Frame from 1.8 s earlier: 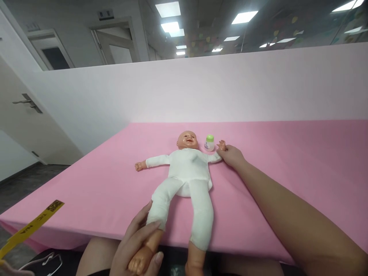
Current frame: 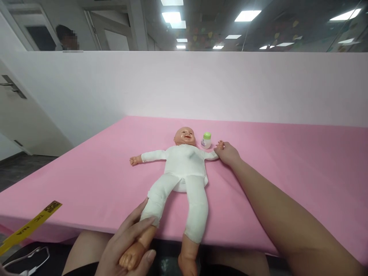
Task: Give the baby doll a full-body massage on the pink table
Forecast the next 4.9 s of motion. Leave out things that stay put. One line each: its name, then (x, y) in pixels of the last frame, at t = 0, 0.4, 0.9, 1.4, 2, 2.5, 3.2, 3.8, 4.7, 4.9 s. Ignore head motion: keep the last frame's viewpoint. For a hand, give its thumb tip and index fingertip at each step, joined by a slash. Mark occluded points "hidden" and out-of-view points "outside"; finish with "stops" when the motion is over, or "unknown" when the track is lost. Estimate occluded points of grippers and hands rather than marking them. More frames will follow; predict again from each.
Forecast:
left hand: (151, 244)/(153, 219) (155, 226)/(158, 203) (180, 181)/(178, 165) (172, 203)/(173, 180) (157, 243)/(160, 216) (165, 209)/(166, 186) (173, 183)/(174, 169) unknown
right hand: (216, 148)/(220, 144) (216, 142)/(221, 131) (192, 162)/(187, 162) (202, 151)/(202, 143) (220, 146)/(224, 144) (201, 151)/(202, 143) (194, 159)/(191, 157) (220, 148)/(225, 144) (194, 161)/(187, 159) (195, 161)/(188, 159)

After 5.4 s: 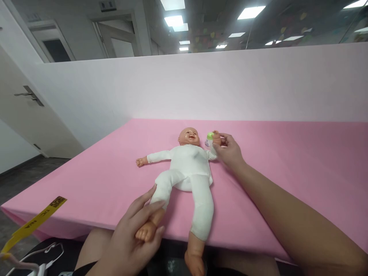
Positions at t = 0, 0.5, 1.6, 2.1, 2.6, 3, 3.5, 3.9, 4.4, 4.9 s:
left hand: (159, 223)/(165, 202) (157, 249)/(162, 216) (150, 164)/(146, 161) (152, 153)/(148, 151) (153, 147)/(155, 150) (156, 153)/(153, 159) (160, 156)/(158, 159) (176, 147)/(175, 150) (188, 157)/(194, 152) (170, 142)/(170, 142)
right hand: (215, 145)/(219, 136) (227, 148)/(231, 142) unknown

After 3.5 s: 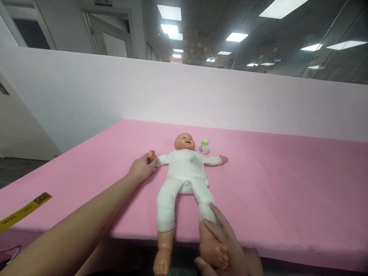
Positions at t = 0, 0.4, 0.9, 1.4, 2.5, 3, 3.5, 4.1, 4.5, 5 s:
left hand: (156, 159)/(153, 162) (174, 151)/(172, 153) (184, 161)/(189, 156) (167, 146)/(166, 146) (179, 158)/(183, 150) (178, 157)/(182, 148) (162, 144)/(162, 146) (176, 150)/(175, 149) (182, 159)/(184, 151) (178, 153)/(179, 149)
right hand: (200, 253)/(205, 222) (206, 220)/(209, 193) (189, 183)/(184, 165) (204, 203)/(200, 181) (206, 188)/(205, 174) (199, 179)/(199, 168) (205, 236)/(201, 212) (205, 217)/(205, 199) (193, 176)/(194, 164) (204, 192)/(204, 179)

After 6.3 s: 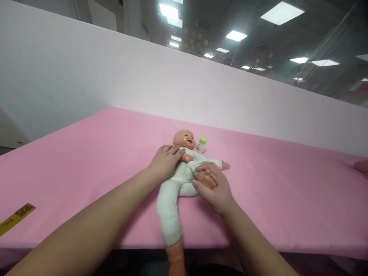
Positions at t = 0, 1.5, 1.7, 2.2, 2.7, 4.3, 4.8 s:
left hand: (178, 159)/(185, 152) (177, 154)/(179, 145) (178, 158)/(184, 149) (181, 159)/(184, 150) (152, 140)/(147, 141) (174, 151)/(174, 143) (156, 138)/(157, 142)
right hand: (194, 181)/(198, 171) (200, 238)/(201, 213) (194, 205)/(194, 189) (188, 186)/(189, 175) (205, 247)/(204, 220) (193, 185)/(195, 174) (204, 246)/(198, 223)

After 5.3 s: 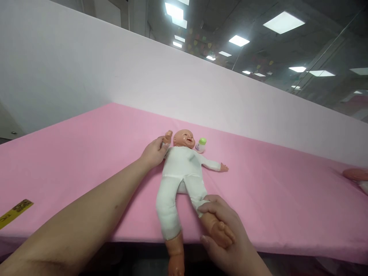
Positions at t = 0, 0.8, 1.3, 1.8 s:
left hand: (168, 144)/(168, 142) (176, 154)/(180, 146) (174, 149)/(174, 145) (144, 135)/(135, 132)
right hand: (203, 236)/(200, 214) (186, 182)/(189, 169) (193, 236)/(191, 212) (191, 250)/(188, 221)

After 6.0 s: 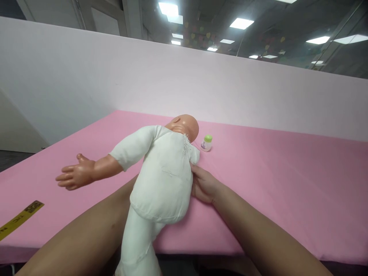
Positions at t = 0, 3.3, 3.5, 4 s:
baby doll with white cloth body: (163, 179) (185, 158) stops
right hand: (187, 160)/(176, 162) (188, 172)/(192, 152) (184, 180)/(189, 154) (192, 186)/(190, 155)

